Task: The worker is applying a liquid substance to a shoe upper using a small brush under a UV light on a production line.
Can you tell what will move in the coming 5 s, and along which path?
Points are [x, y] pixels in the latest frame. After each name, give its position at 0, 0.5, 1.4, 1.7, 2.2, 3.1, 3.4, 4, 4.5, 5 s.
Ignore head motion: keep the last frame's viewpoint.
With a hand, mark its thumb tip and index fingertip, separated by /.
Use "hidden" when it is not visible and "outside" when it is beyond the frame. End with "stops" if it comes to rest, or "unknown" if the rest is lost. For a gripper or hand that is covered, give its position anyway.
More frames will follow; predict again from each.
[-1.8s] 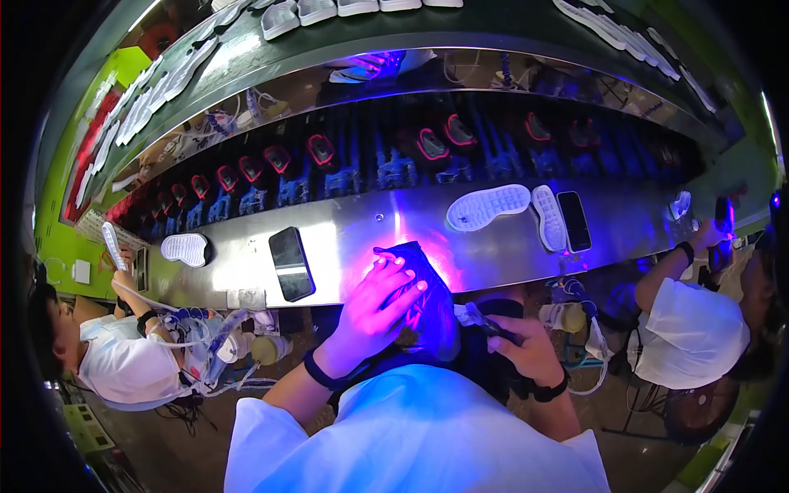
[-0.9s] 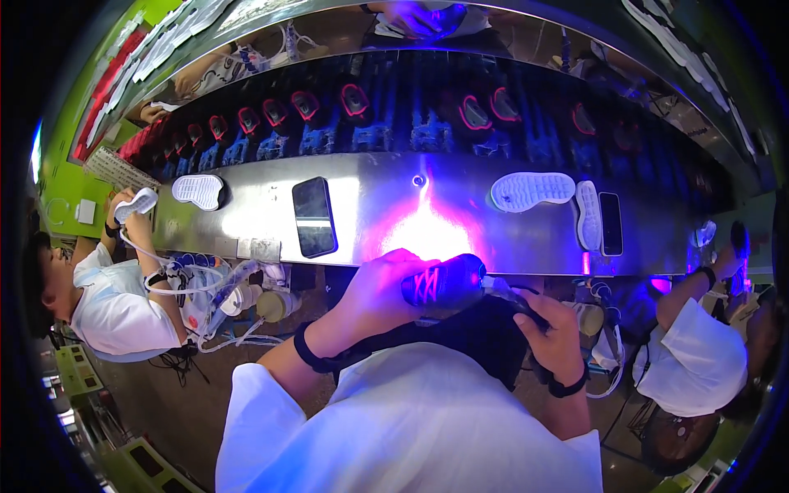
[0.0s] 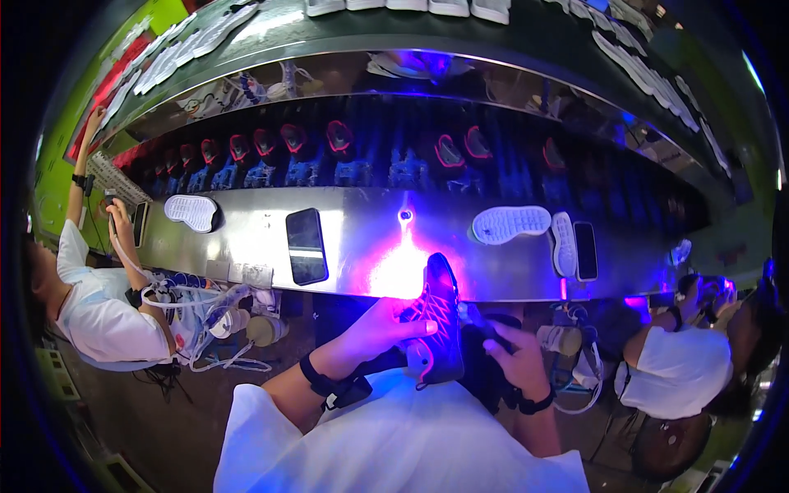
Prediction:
small black-handled brush: [486, 327] [499, 336] [499, 312] [476, 307] [485, 286] [517, 281] [520, 280] [542, 282] [534, 279] [529, 286]
black shoe upper with red laces: [435, 318] [447, 288] [424, 305] [416, 306] [438, 285] [377, 157] [366, 134] stops
black shoe upper with red laces: [448, 150] [448, 150] [448, 150] [448, 150] [448, 150] [448, 150] [448, 150] [437, 123] [494, 205] [482, 319]
left hand: [434, 326]/[437, 315] [439, 295]/[439, 282] [402, 286]/[429, 296] [403, 301]/[437, 330] [421, 285]/[441, 275] [387, 122]/[378, 109] [413, 141]/[401, 136] [437, 121]/[433, 113] [458, 229]/[445, 202] [468, 332]/[486, 320]
right hand: [485, 340]/[484, 316] [501, 354]/[496, 329] [505, 333]/[502, 303] [486, 323]/[484, 295] [481, 306]/[486, 283] [516, 304]/[522, 286] [513, 299]/[520, 283] [534, 303]/[541, 290] [531, 295]/[536, 275] [528, 306]/[533, 276]

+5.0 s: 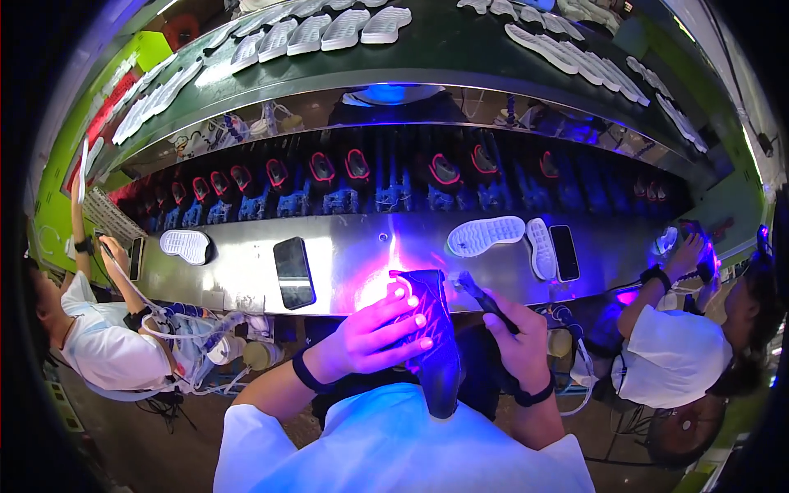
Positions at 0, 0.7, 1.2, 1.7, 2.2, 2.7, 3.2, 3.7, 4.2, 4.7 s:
small black-handled brush: [483, 299] [487, 340] [492, 341] [483, 360] [483, 332] [490, 315] [476, 310] [473, 336] [484, 342] [485, 339]
black shoe upper with red laces: [429, 339] [434, 322] [432, 316] [425, 321] [423, 310] [430, 318] [426, 327] [430, 314] [428, 303] [416, 305]
left hand: [417, 353]/[431, 339] [416, 333]/[436, 323] [404, 323]/[429, 311] [401, 329]/[420, 305] [393, 322]/[407, 286] [417, 354]/[421, 309] [421, 357]/[429, 318] [427, 331]/[431, 317] [429, 315]/[425, 299] [417, 303]/[414, 297]
right hand: [485, 320]/[487, 289] [486, 355]/[481, 332] [492, 359]/[488, 335] [480, 374]/[474, 354] [486, 349]/[486, 326] [489, 332]/[489, 307] [480, 330]/[477, 304] [475, 348]/[471, 327] [490, 355]/[485, 335] [490, 358]/[488, 332]

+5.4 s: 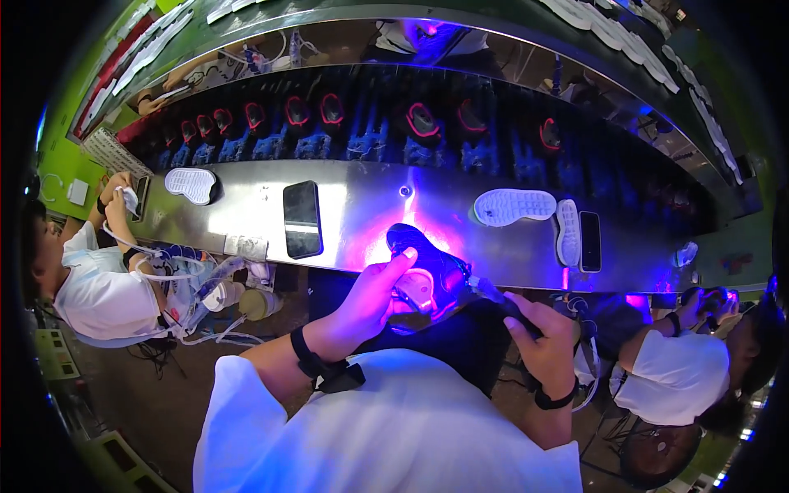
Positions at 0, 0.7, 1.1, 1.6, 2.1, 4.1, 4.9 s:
small black-handled brush: [502, 301] [483, 296] [486, 285] [513, 268] [509, 264] [542, 269] [536, 274]
black shoe upper with red laces: [427, 271] [397, 288] [416, 277] [512, 284] [499, 293] hidden [356, 101]
black shoe upper with red laces: [471, 116] [471, 116] [471, 116] [471, 116] [471, 116] [420, 113] [500, 304]
left hand: [411, 252]/[428, 268] [403, 278]/[441, 295] [406, 274]/[433, 267] [446, 322]/[456, 259] [445, 315]/[457, 265] [427, 104]/[420, 99] [463, 307]/[486, 291]
right hand: [507, 322]/[510, 293] [487, 316]/[489, 286] [486, 302]/[490, 276] [514, 292]/[524, 260] [510, 293]/[520, 262] [536, 287]/[544, 274] [532, 290]/[539, 265]

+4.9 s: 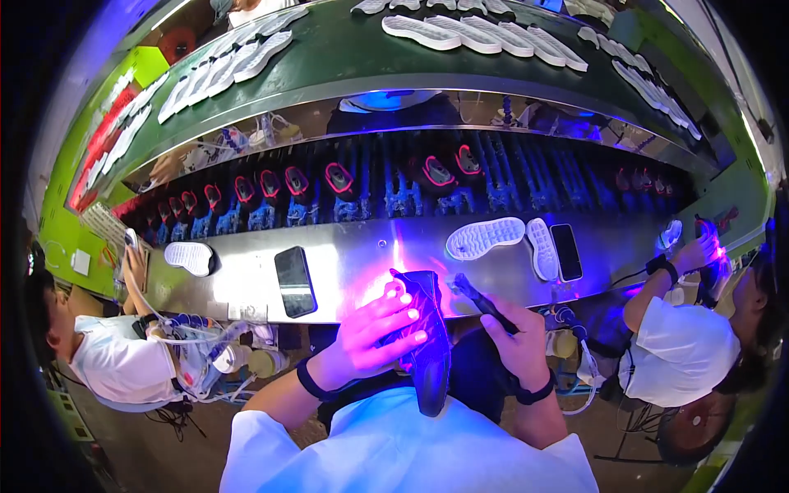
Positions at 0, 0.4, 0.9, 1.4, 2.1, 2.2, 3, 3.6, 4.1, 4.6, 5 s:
small black-handled brush: [483, 303] [472, 332] [485, 333] [484, 350] [489, 344] [489, 342] [489, 318] [479, 327] [499, 340] [488, 336] [476, 321]
black shoe upper with red laces: [425, 339] [421, 338] [440, 319] [430, 315] [419, 328] [420, 326] [437, 325] [431, 331] [441, 302] [412, 315] [416, 322]
left hand: [414, 348]/[425, 330] [408, 348]/[425, 338] [422, 335]/[440, 324] [414, 331]/[429, 306] [400, 338]/[411, 307] [402, 338]/[412, 308] [434, 358]/[442, 323] [428, 341]/[431, 337] [439, 313]/[437, 306] [402, 302]/[416, 321] [394, 308]/[417, 321]
right hand: [483, 320]/[484, 294] [475, 349]/[473, 325] [487, 348]/[484, 329] [485, 366]/[481, 348] [491, 360]/[490, 337] [492, 358]/[491, 335] [492, 333]/[488, 308] [477, 345]/[478, 325] [503, 356]/[500, 338] [497, 354]/[493, 330] [492, 338]/[484, 312]

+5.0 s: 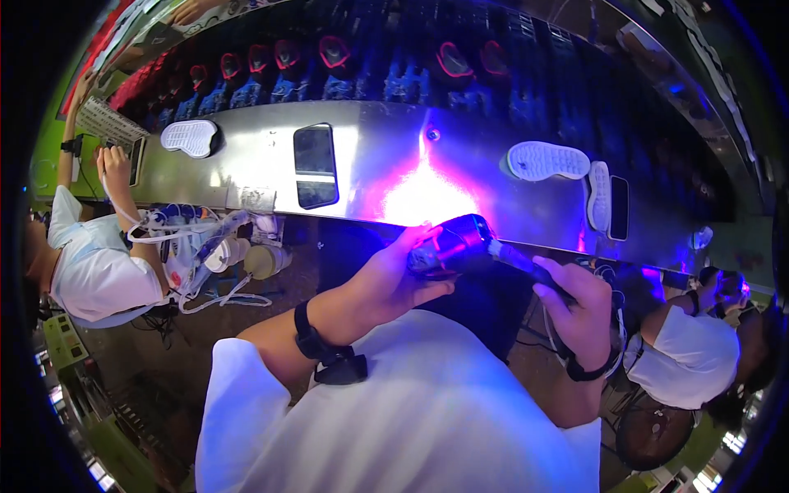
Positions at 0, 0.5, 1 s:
small black-handled brush: [525, 264] [525, 265] [530, 228]
black shoe upper with red laces: [450, 246] [459, 243] [475, 237]
left hand: [423, 223]/[447, 242] [445, 235]/[484, 292] [455, 238]/[483, 226]
right hand: [537, 290]/[538, 256] [526, 279]/[531, 252] [525, 254]/[536, 226]

